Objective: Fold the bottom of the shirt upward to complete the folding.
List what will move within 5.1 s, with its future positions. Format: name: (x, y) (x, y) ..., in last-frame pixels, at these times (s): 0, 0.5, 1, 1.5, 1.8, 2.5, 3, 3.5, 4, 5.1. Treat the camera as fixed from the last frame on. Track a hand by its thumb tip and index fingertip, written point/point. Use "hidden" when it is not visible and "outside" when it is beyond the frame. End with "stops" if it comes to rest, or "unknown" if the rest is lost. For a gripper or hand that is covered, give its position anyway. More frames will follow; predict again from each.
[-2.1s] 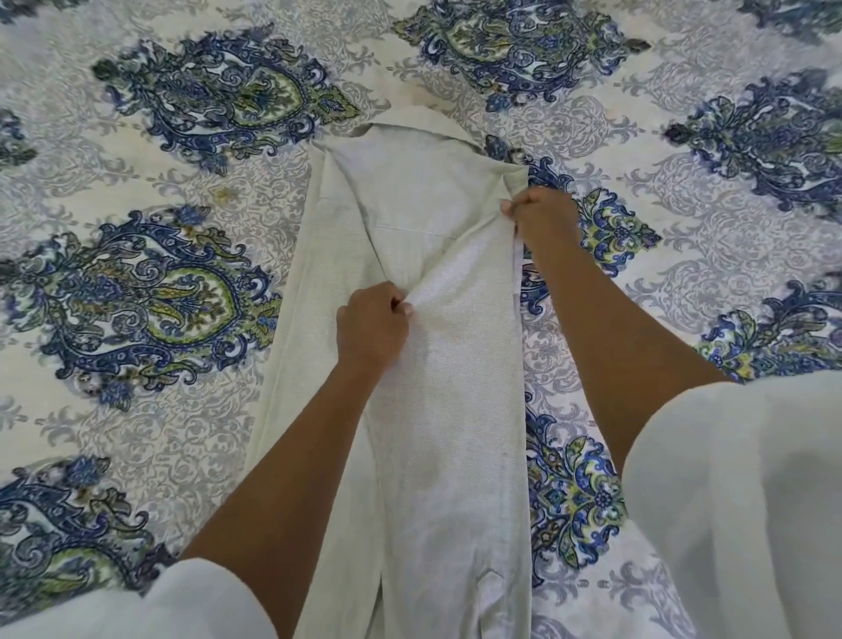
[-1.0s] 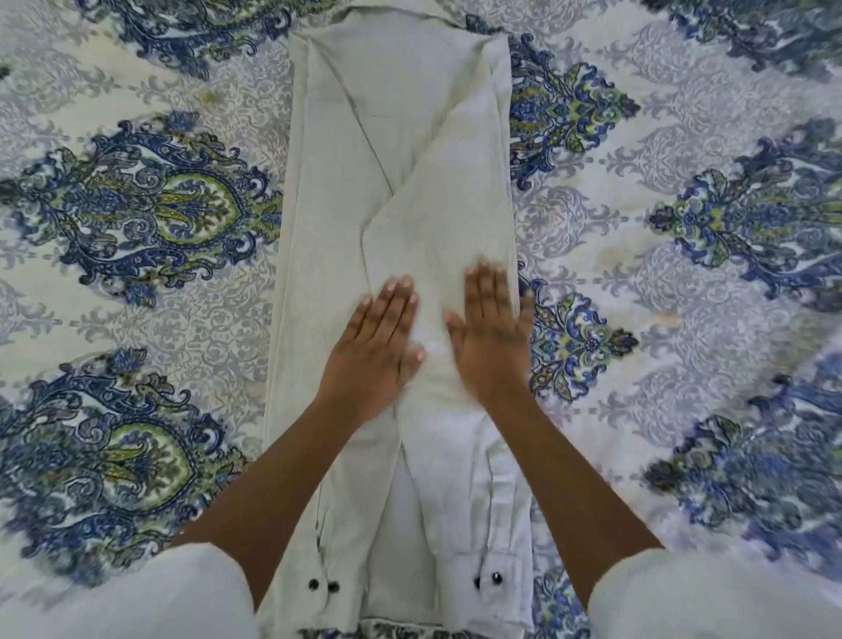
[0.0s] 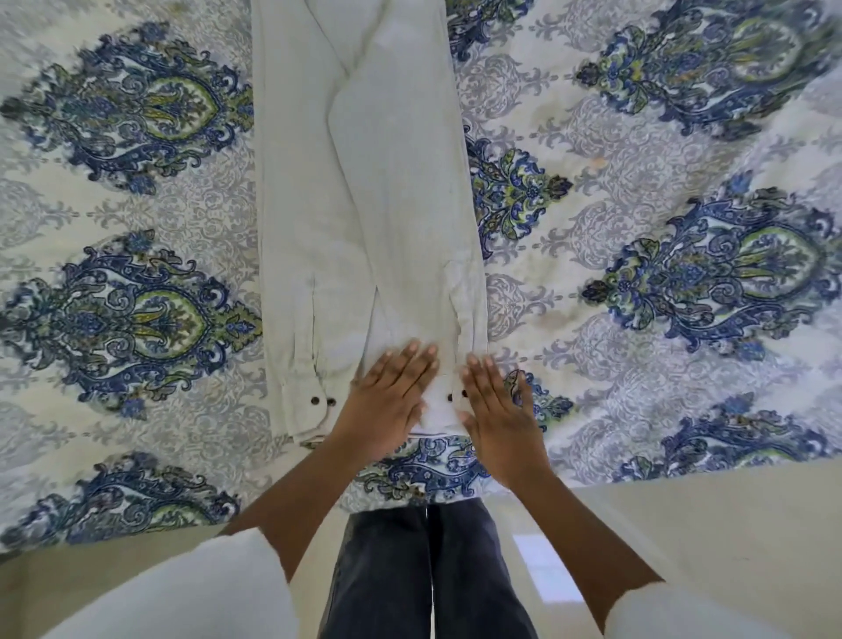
off-white button-up shirt: (368, 204) (368, 204) (368, 204) (368, 204) (368, 204) (368, 204) (378, 222) (373, 161) (373, 121) (376, 132)
left hand: (419, 401)/(427, 360) (414, 425)/(424, 385) (394, 217)/(388, 176) (396, 140)/(403, 99) (424, 125)/(429, 88) (266, 300)/(300, 261) (275, 352)/(321, 326) (275, 255)/(293, 254) (282, 171)/(292, 176) (334, 122)/(332, 122)
right hand: (465, 408)/(471, 368) (493, 445)/(465, 395) (405, 251)/(423, 216) (391, 187)/(416, 154) (425, 174)/(464, 165) (523, 326)/(492, 286) (468, 325)/(432, 311) (469, 263)/(440, 241) (456, 152)/(457, 162) (415, 108)/(421, 117)

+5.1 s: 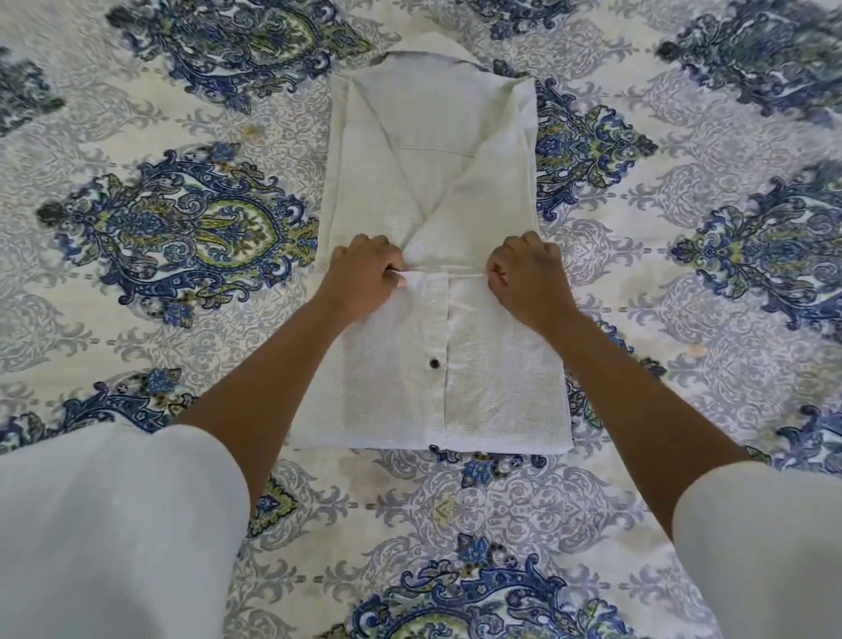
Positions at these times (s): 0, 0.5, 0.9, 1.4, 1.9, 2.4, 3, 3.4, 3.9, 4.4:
off-white button-up shirt: (434, 257) (435, 256) (434, 251) (435, 251) (434, 269) (435, 145) (434, 144) (430, 154) (436, 159) (438, 170)
left hand: (403, 269)/(399, 265) (415, 302)/(410, 273) (418, 318)/(409, 265) (347, 367)/(360, 316) (321, 319)/(368, 287) (348, 129)/(343, 149) (341, 162)/(348, 163) (339, 203)/(341, 192) (335, 152)/(299, 148) (329, 58)/(322, 63)
right hand: (495, 266)/(499, 272) (483, 300)/(471, 278) (467, 303)/(476, 260) (543, 365)/(543, 314) (545, 331)/(507, 301) (515, 157)/(512, 158) (530, 155)/(522, 169) (524, 212)/(530, 219) (553, 148)/(569, 142) (531, 77)/(546, 73)

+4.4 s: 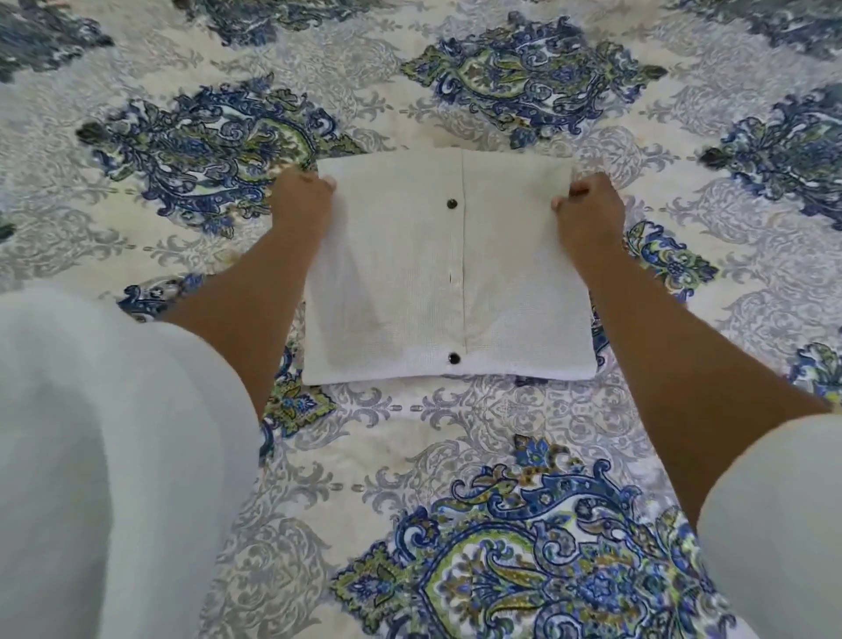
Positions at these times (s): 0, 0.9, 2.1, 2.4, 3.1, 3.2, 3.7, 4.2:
off-white button-up shirt: (449, 266) (450, 268) (441, 467) (442, 484) (455, 504) (484, 510) (554, 522) (443, 635)
left hand: (326, 174)/(318, 177) (340, 286)/(334, 267) (409, 395)/(403, 337) (430, 515)/(417, 441) (314, 522)/(316, 479) (331, 536)/(329, 487) (284, 570)/(385, 509) outside
right hand: (561, 191)/(577, 184) (551, 290)/(552, 275) (474, 376)/(478, 328) (473, 492)/(495, 429) (567, 507)/(565, 475) (618, 502)/(617, 465) outside outside

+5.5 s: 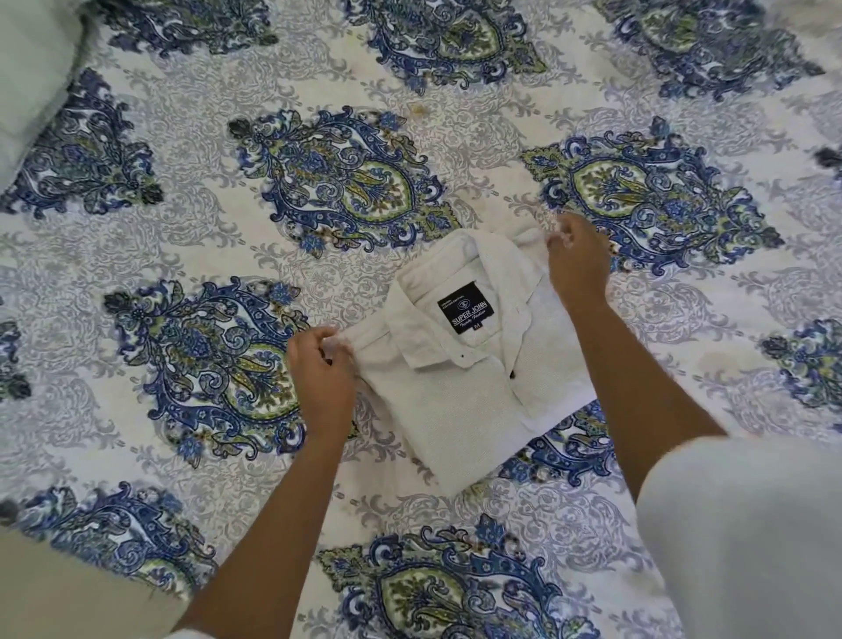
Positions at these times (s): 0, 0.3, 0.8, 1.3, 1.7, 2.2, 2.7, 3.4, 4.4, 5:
off-white button-up shirt: (471, 358) (482, 354) (487, 358) (594, 477) outside hidden hidden hidden outside outside
left hand: (336, 342)/(335, 332) (402, 373)/(382, 328) (419, 395)/(413, 393) (478, 417)/(462, 388) outside unknown
right hand: (553, 239)/(556, 223) (529, 298)/(529, 265) (551, 307)/(561, 299) (736, 482)/(740, 475) outside unknown

